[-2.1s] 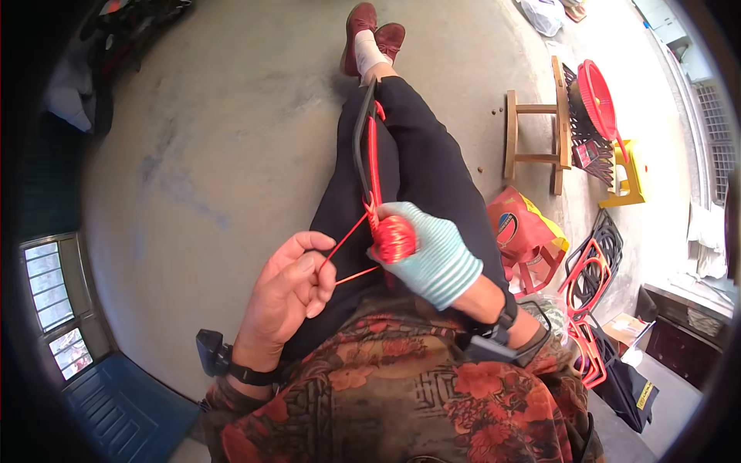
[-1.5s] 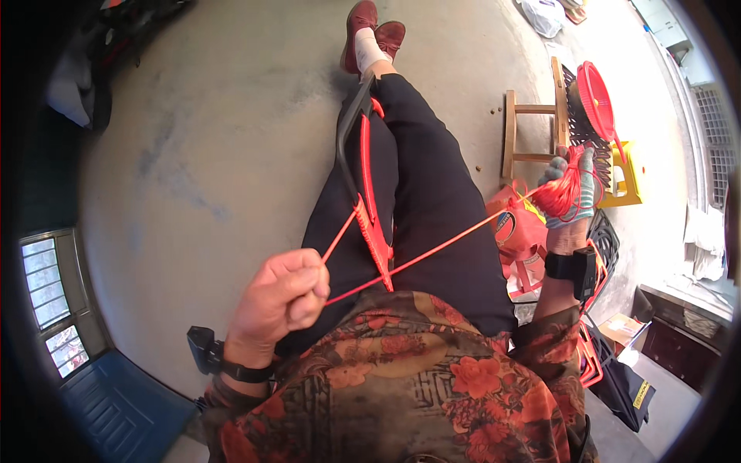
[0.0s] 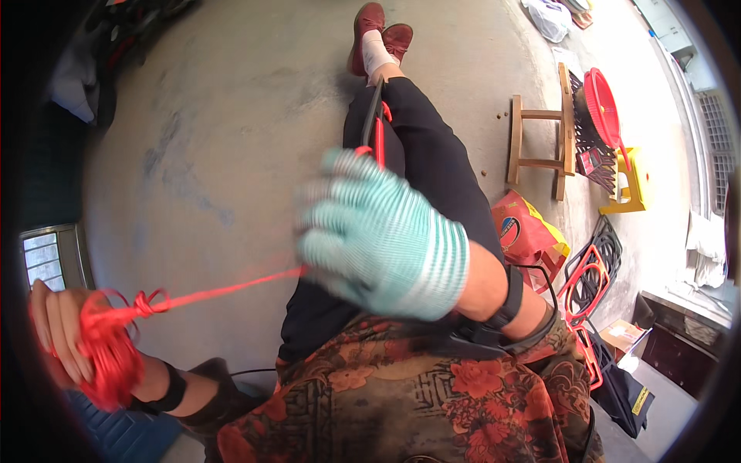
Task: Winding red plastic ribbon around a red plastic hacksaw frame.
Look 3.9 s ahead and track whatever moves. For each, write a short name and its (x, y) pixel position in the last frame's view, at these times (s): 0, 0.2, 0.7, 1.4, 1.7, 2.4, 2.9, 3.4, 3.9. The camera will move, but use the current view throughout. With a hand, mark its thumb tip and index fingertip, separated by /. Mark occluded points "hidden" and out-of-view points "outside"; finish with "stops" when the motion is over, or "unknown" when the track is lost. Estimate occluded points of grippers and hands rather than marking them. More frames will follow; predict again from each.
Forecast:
bundle of red plastic ribbon: (106, 347) (149, 260) (340, 225) (375, 179) (514, 193) (398, 240) (387, 245) (368, 259) (365, 258)
red and black plastic hacksaw frame: (375, 145) (375, 145) (375, 145) (375, 145) (375, 145) (375, 145) (375, 145) (351, 204) (349, 211)
left hand: (51, 330)/(54, 325) (141, 249)/(134, 226) (374, 225)/(356, 222) (350, 198)/(344, 167) (359, 253)/(387, 246) (278, 273)/(305, 269) (280, 277)/(290, 264) (328, 226)/(332, 213) (333, 233)/(335, 218)
right hand: (320, 278)/(323, 251) (383, 374)/(370, 363) (460, 393)/(430, 388) (395, 189)/(396, 154) (598, 150)/(529, 113) (374, 250)/(392, 217) (372, 271)/(390, 229) (366, 277)/(383, 249) (366, 275)/(382, 249)

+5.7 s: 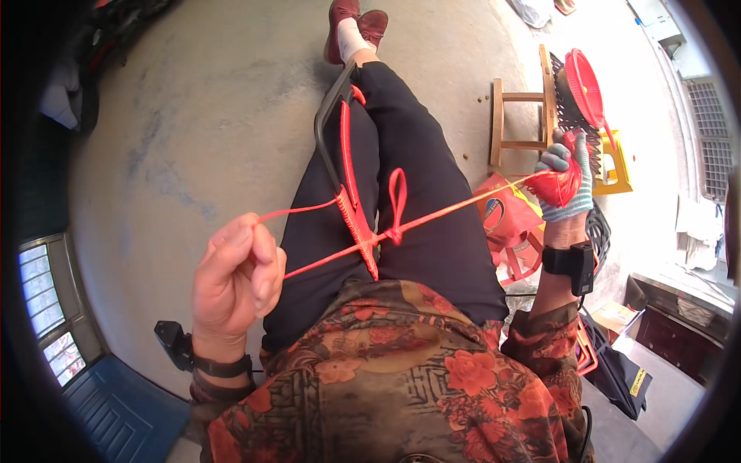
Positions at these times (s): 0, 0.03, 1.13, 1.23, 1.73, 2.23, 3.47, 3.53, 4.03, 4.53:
bundle of red plastic ribbon: (558, 181) (558, 184) (386, 238) (389, 232) (423, 217) (439, 245) (429, 241) (427, 245) (424, 247) (416, 248)
left hand: (236, 230)/(259, 254) (237, 231)/(259, 252) (350, 236)/(351, 228) (345, 237)/(346, 228) (347, 240)/(346, 222) (382, 247)/(374, 224) (370, 255)/(368, 255) (370, 256)/(367, 255) (369, 259)/(361, 256) (363, 268)/(358, 265)
right hand: (581, 139)/(559, 134) (582, 138)/(561, 134) (393, 225)/(389, 221) (399, 221)/(395, 216) (410, 226)/(407, 215) (401, 259)/(399, 242) (387, 258)/(386, 245) (387, 261)/(388, 247) (385, 261)/(388, 239) (386, 247)/(385, 237)

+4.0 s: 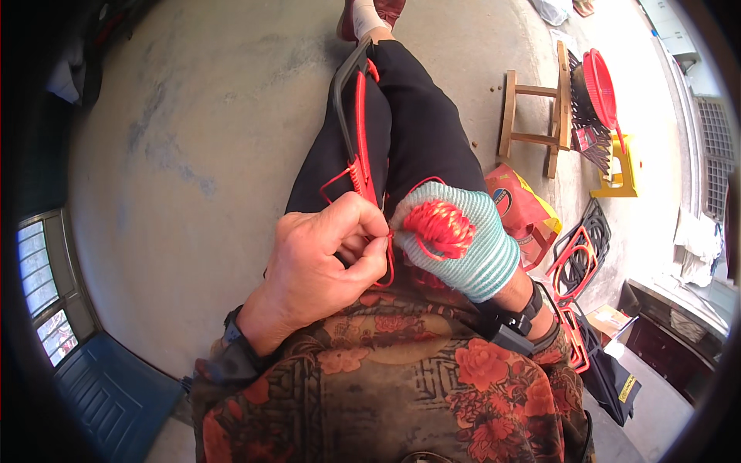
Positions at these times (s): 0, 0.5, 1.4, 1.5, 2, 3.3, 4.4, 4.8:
bundle of red plastic ribbon: (438, 230) (428, 231) (458, 222) (486, 219) (415, 250) (423, 250) (421, 261) (415, 244)
left hand: (379, 239)/(372, 235) (372, 249)/(368, 245) (363, 256)/(357, 253) (351, 238)/(344, 239) (367, 240)/(363, 234) (369, 256)/(368, 244) (363, 255)/(367, 243) (345, 242)/(353, 236)
right hand: (396, 242)/(399, 219) (396, 228)/(397, 217) (477, 149)/(456, 148) (514, 146)/(478, 143) (382, 248)/(391, 226) (383, 266)/(380, 237) (388, 252)/(381, 222) (379, 248)/(381, 220)

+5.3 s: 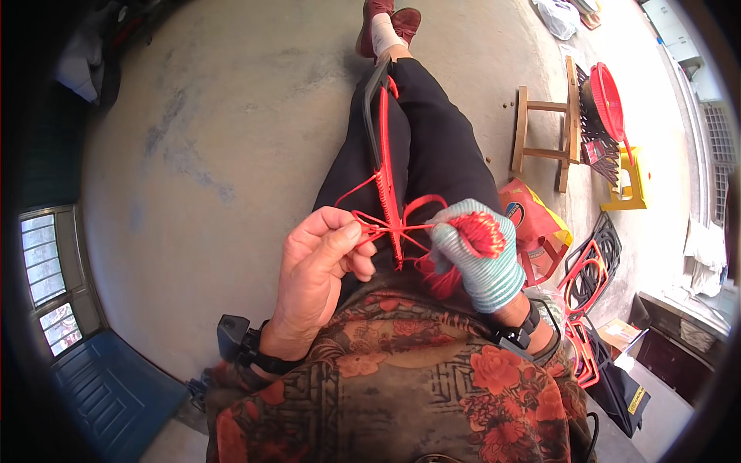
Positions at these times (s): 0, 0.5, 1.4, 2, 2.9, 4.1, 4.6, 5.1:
bundle of red plastic ribbon: (475, 237) (497, 231) (481, 233) (439, 237) (438, 251) (412, 277) (426, 261) (443, 237)
left hand: (348, 224)/(356, 225) (356, 225)/(356, 226) (370, 237)/(381, 243) (382, 246)/(377, 245) (368, 248)/(366, 242) (366, 241)/(366, 240) (371, 241)/(366, 236) (377, 253)/(370, 248)
right hand: (429, 232)/(433, 231) (463, 217)/(465, 218) (433, 233)/(434, 217) (396, 244)/(399, 228) (398, 247)/(398, 223) (396, 270)/(389, 231) (394, 252)/(391, 225) (406, 233)/(408, 214)

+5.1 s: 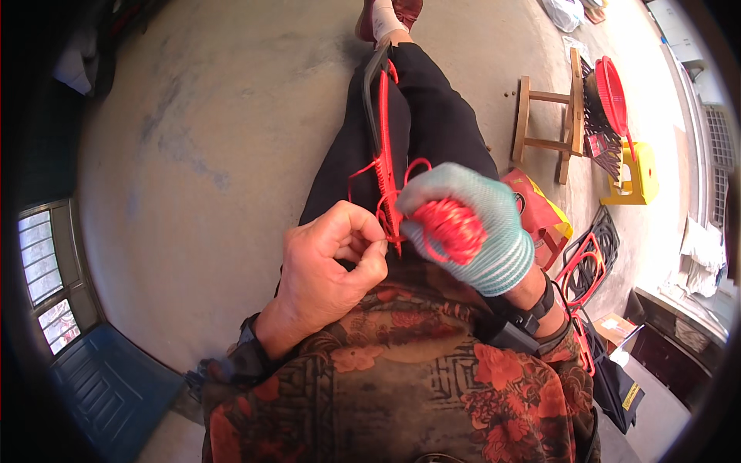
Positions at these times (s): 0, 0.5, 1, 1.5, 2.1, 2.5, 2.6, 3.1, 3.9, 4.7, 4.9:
bundle of red plastic ribbon: (448, 229) (434, 240) (432, 244) (434, 264) (444, 243) (444, 235) (444, 228) (447, 214) (583, 205) (596, 193) (594, 187)
left hand: (377, 244)/(370, 238) (375, 246)/(366, 240) (378, 245)/(369, 242) (379, 243)/(372, 239) (378, 237)/(382, 228) (375, 234)/(376, 231) (372, 238)/(370, 233) (378, 202)/(384, 195) (154, 187)/(169, 223) (113, 191)/(118, 192) (146, 191)/(157, 185)
right hand: (408, 224)/(412, 204) (395, 244)/(401, 220) (390, 246)/(400, 222) (399, 256)/(404, 227) (392, 238)/(410, 215) (402, 234)/(412, 218) (404, 224)/(415, 208) (410, 214)/(424, 193) (607, 151)/(596, 151) (618, 156)/(612, 160) (590, 162)/(590, 158)

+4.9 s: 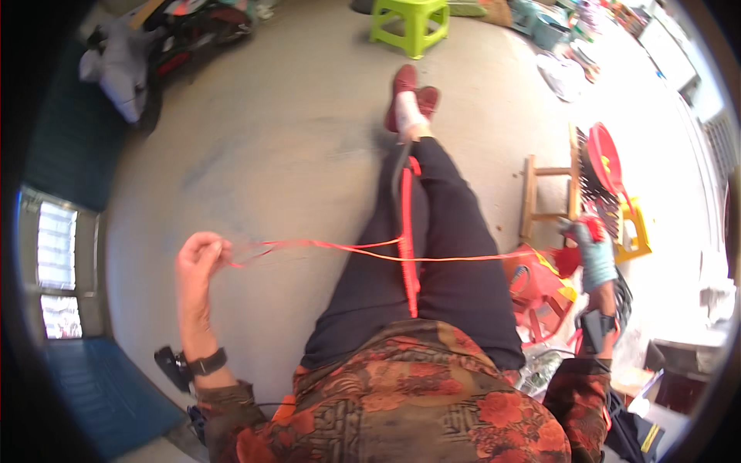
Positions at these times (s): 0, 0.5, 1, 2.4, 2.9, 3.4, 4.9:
bundle of red plastic ribbon: (581, 243) (463, 217) (578, 185) (433, 308) (437, 239) (439, 349) (334, 248)
left hand: (207, 239)/(216, 237) (459, 208)/(445, 206) (506, 220)/(508, 224) (427, 284)/(418, 293) (417, 290)/(411, 293) (419, 304)/(412, 305) (304, 229)/(323, 225)
right hand: (575, 221)/(576, 218) (477, 236)/(469, 194) (586, 183)/(556, 149) (449, 292)/(445, 269) (445, 267)/(446, 241) (453, 335)/(445, 311) (458, 242)/(463, 238)

